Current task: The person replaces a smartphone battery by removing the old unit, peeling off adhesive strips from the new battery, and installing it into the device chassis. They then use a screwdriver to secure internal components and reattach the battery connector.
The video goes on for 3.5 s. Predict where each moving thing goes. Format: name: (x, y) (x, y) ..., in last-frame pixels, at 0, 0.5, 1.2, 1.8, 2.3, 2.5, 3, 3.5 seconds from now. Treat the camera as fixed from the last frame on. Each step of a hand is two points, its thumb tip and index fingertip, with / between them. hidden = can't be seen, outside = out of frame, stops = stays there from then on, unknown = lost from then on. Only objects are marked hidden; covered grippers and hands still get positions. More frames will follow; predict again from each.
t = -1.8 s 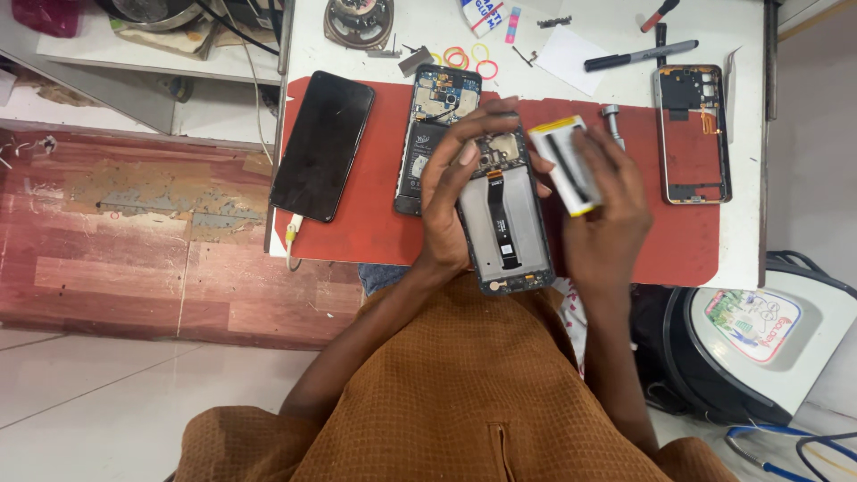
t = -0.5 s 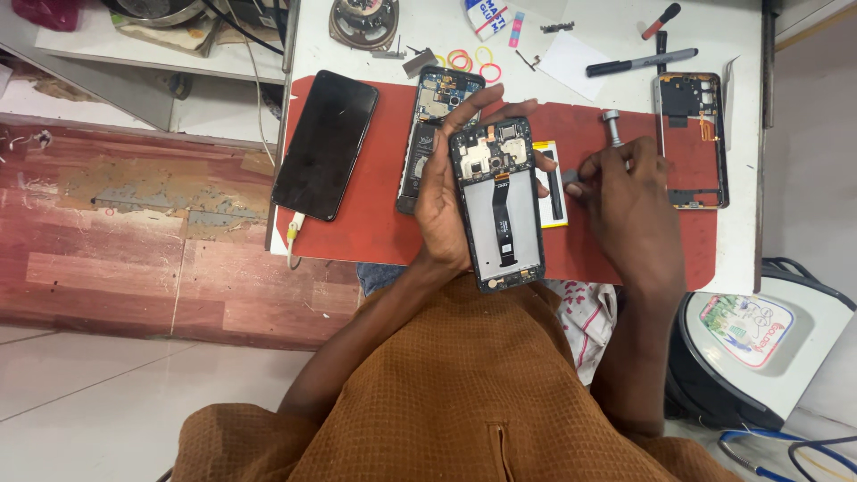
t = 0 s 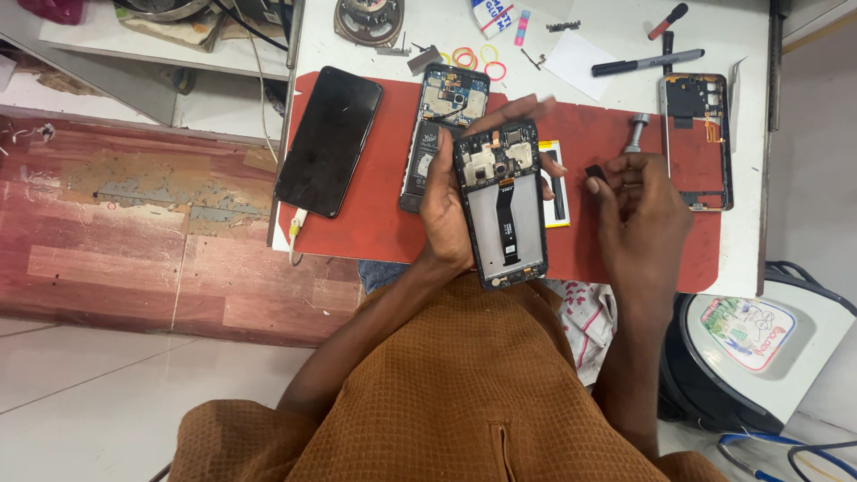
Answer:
open phone chassis with black ribbon cable: (503, 205) (519, 217) (529, 233) (527, 234) (526, 231) (520, 237) (516, 238) (509, 241)
left hand: (433, 128)/(527, 108) (469, 137)/(556, 132) (513, 171)/(574, 155) (510, 168)/(571, 156) (504, 145)/(575, 147) (511, 146)/(570, 151) (508, 142)/(563, 156) (511, 149)/(552, 155)
right hand: (591, 180)/(612, 173) (619, 170)/(626, 146) (559, 187)/(556, 171) (562, 188)/(564, 174) (627, 163)/(619, 155) (556, 188)/(564, 166) (548, 197)/(558, 169) (537, 192)/(548, 170)

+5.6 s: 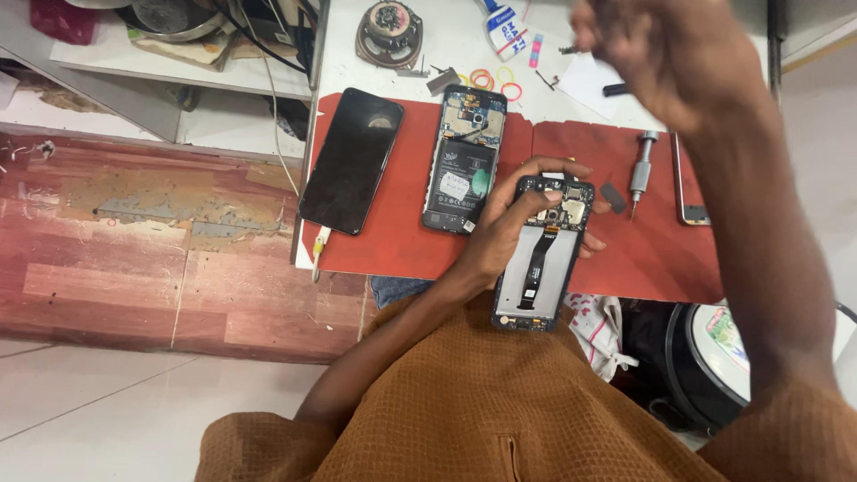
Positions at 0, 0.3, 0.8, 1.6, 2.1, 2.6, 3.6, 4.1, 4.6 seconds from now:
tiny black camera module: hidden (620, 136) (595, 181) (609, 183) (639, 183) (612, 186) (620, 187) (617, 195) hidden
right hand: outside/(629, 12) (632, 135)/(628, 128) (603, 187)/(607, 161) (622, 192)/(627, 170) (641, 191)/(650, 173) (619, 197)/(628, 174) (629, 195)/(629, 179) (626, 203)/(624, 187) (638, 251)/(641, 234)

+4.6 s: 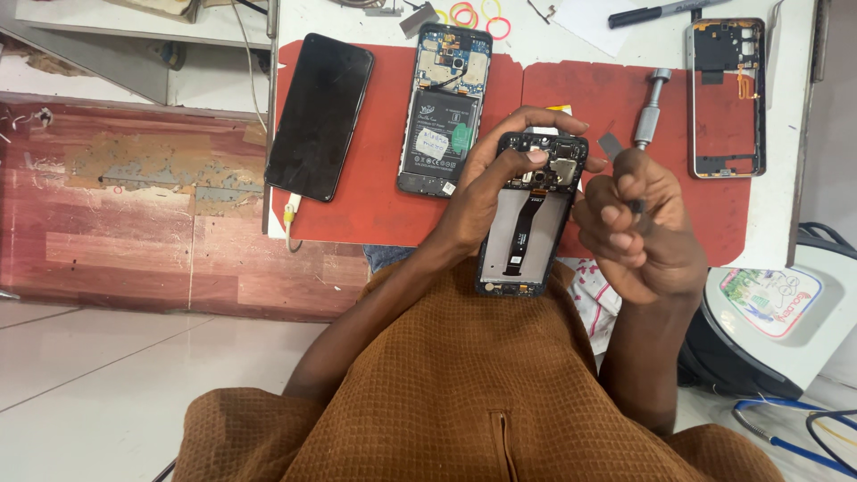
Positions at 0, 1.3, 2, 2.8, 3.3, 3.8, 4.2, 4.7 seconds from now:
left hand: (540, 152)/(572, 130) (545, 160)/(569, 125) (549, 165)/(562, 113) (554, 173)/(567, 119) (550, 172)/(566, 117) (562, 186)/(570, 123) (562, 181)/(572, 116) (557, 178)/(569, 114)
right hand: (627, 220)/(633, 199) (562, 154)/(571, 134) (562, 149)/(564, 123) (571, 161)/(563, 141) (582, 154)/(567, 132) (578, 183)/(577, 158) (590, 175)/(569, 145) (564, 208)/(578, 165)

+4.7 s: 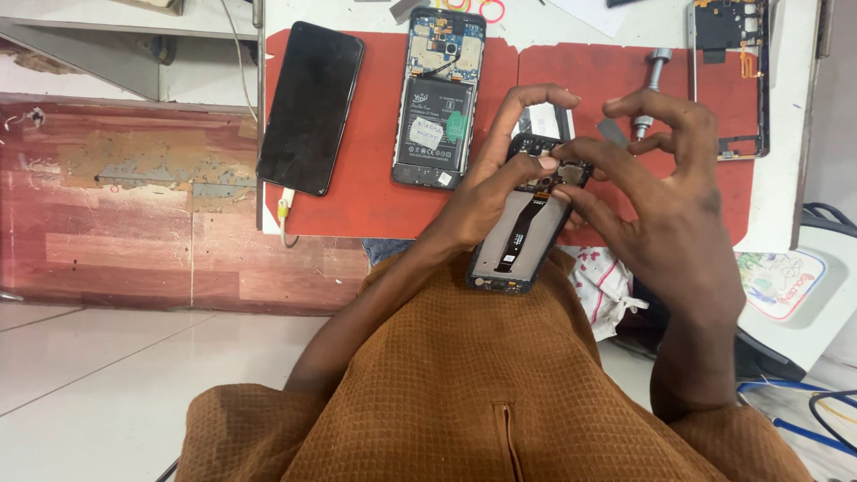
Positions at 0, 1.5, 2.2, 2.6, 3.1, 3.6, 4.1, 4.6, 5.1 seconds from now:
silver precision screwdriver: (649, 90) (649, 90) (649, 90) (649, 90) (649, 90) (649, 90) (659, 81) (657, 134) (626, 144)
left hand: (549, 163)/(561, 96) (541, 151)/(559, 105) (552, 168)/(568, 113) (548, 159)/(559, 111) (548, 167)/(566, 114) (549, 161)/(566, 117) (548, 161)/(577, 125) (538, 152)/(577, 119) (537, 152)/(567, 122)
right hand: (556, 194)/(570, 149) (591, 132)/(586, 114) (567, 171)/(574, 145) (604, 139)/(590, 122) (599, 167)/(573, 149) (651, 123)/(646, 102) (639, 99)/(656, 105) (632, 136)/(660, 107) (600, 147)/(627, 123)

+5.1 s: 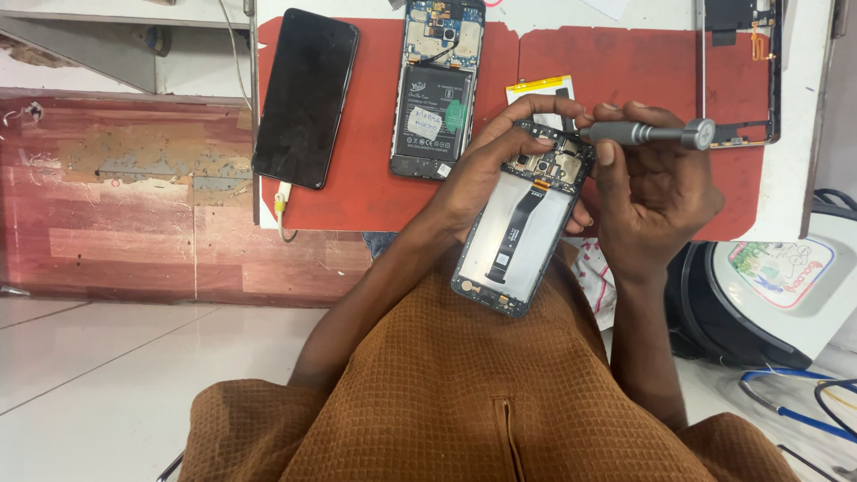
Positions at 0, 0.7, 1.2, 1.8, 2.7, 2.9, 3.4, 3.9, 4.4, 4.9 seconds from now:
silver precision screwdriver: (639, 133) (628, 153) (622, 155) (636, 143) (644, 101) (652, 101) (706, 127) (617, 170) (611, 166) (617, 205)
left hand: (542, 142)/(573, 111) (542, 141)/(575, 112) (542, 142)/(575, 114) (552, 148)/(579, 112) (559, 162)/(584, 111) (560, 163)/(587, 111) (557, 162)/(593, 120) (560, 163)/(592, 124) (555, 159)/(585, 126) (569, 148)/(590, 152)
right hand: (607, 137)/(636, 111) (599, 152)/(630, 129) (595, 153)/(621, 132) (611, 150)/(631, 125) (632, 118)/(638, 76) (641, 113)/(647, 78) (690, 148)/(680, 128) (581, 164)/(591, 153) (586, 159)/(597, 146) (604, 169)/(608, 163)

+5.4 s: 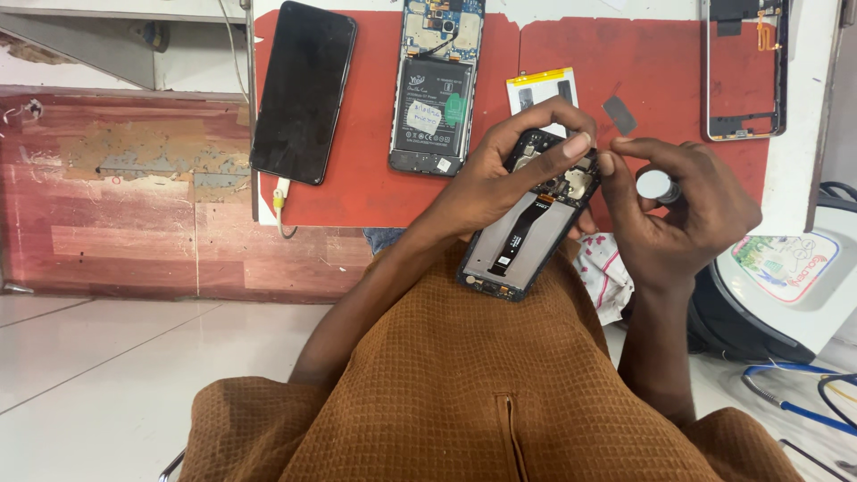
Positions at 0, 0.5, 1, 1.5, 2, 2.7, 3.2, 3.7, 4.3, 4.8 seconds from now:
silver precision screwdriver: (656, 187) (657, 180) (660, 170) (667, 170) (630, 178) (642, 149) (612, 171) (636, 150) (625, 145) (622, 129)
left hand: (575, 144)/(591, 145) (582, 145)/(590, 146) (580, 139)/(588, 150) (574, 170)/(591, 136) (571, 170)/(587, 136) (565, 163)/(588, 115) (564, 161)/(591, 119) (565, 163)/(589, 122) (564, 167)/(587, 120) (562, 169)/(581, 116)
right hand: (602, 147)/(629, 141) (601, 152)/(614, 152) (607, 144)/(618, 143) (614, 147)/(622, 142) (582, 154)/(605, 142) (594, 140)/(603, 117) (596, 162)/(589, 137) (598, 143)/(610, 128) (588, 142)/(600, 122) (580, 148)/(594, 124)

